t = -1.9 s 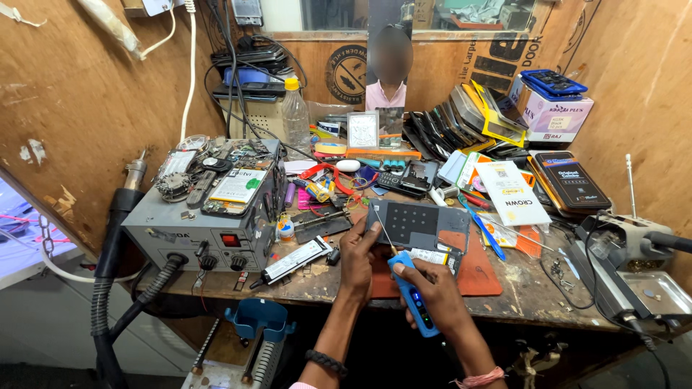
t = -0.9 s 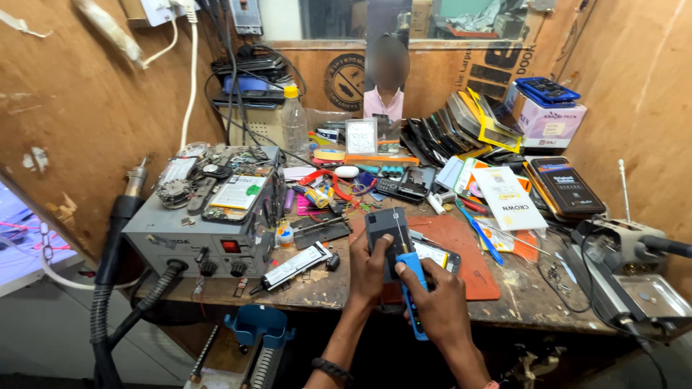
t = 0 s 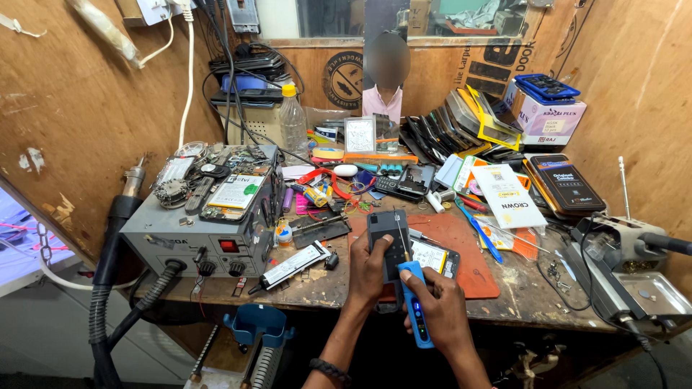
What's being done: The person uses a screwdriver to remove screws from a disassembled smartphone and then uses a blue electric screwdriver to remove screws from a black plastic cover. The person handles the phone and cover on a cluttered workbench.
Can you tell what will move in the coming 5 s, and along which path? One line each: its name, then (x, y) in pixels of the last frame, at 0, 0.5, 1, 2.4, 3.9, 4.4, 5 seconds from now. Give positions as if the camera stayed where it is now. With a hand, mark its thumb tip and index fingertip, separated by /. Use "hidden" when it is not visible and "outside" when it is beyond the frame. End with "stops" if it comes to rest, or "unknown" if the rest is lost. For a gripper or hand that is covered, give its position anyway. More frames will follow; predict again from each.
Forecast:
dark gray phone back cover: (390, 247) (388, 247) (387, 246) (387, 246) (393, 248) (417, 281) (423, 233)
blue electric screwdriver: (416, 303) (416, 305) (416, 306) (417, 306) (418, 305) (463, 276) (473, 275)
left hand: (388, 236)/(399, 238) (385, 235)/(397, 231) (383, 235)/(396, 227) (383, 234)/(397, 227) (380, 241)/(395, 241) (419, 265)/(421, 252) (411, 244)/(412, 243)
right hand: (406, 271)/(403, 291) (404, 274)/(402, 290) (401, 277)/(400, 290) (404, 277)/(400, 289) (409, 273)/(405, 291) (438, 260)/(450, 256) (458, 247)/(470, 246)

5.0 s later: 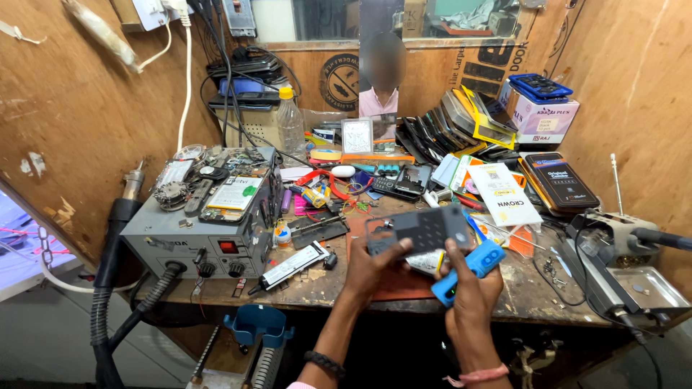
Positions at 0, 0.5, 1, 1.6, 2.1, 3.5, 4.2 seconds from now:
dark gray phone back cover: (418, 231) (397, 222) (394, 220) (395, 220) (395, 219) (401, 222) (405, 220)
blue electric screwdriver: (468, 271) (438, 284) (437, 285) (433, 285) (434, 285) (425, 288) (421, 287)
left hand: (407, 243)/(408, 242) (388, 228)/(388, 227) (384, 227)/(385, 225) (385, 227)/(387, 224) (384, 226)/(385, 223) (389, 231)/(393, 225) (386, 234)/(394, 222)
right hand: (453, 244)/(465, 243) (434, 254)/(427, 269) (432, 252)/(424, 271) (427, 253)/(422, 272) (426, 253)/(424, 275) (410, 261)/(411, 275) (403, 266)/(404, 273)

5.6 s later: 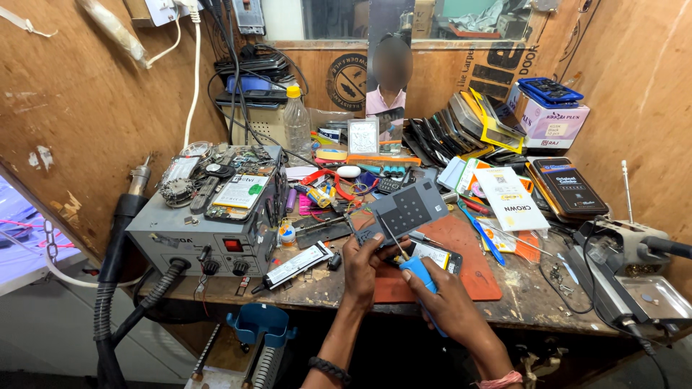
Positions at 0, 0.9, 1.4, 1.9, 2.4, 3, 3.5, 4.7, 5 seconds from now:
dark gray phone back cover: (399, 213) (388, 248) (390, 242) (395, 223) (411, 225) (414, 225) (417, 228) (399, 219) (398, 219)
blue electric screwdriver: (426, 294) (432, 295) (444, 299) (410, 297) (410, 297) (413, 303) (418, 308) (423, 309) (428, 312)
left hand: (377, 234)/(389, 217) (374, 223)/(380, 220) (375, 223)/(371, 218) (389, 232)/(385, 226) (380, 246)/(392, 219) (375, 239)/(392, 220) (380, 241)/(395, 223) (366, 222)/(376, 221) (366, 224)/(375, 223)
right hand: (405, 275)/(407, 275) (426, 266)/(420, 281) (445, 265)/(431, 282) (396, 271)/(397, 281) (390, 277)/(399, 286) (391, 285)/(396, 293) (396, 285)/(402, 303) (399, 301)/(412, 306) (402, 301)/(418, 308)

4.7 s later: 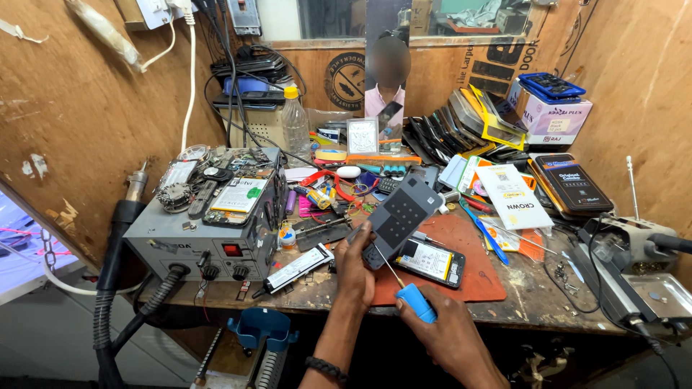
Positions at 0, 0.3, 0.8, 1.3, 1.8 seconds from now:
dark gray phone back cover: (398, 219) (397, 219) (392, 214) (380, 213) (384, 211)

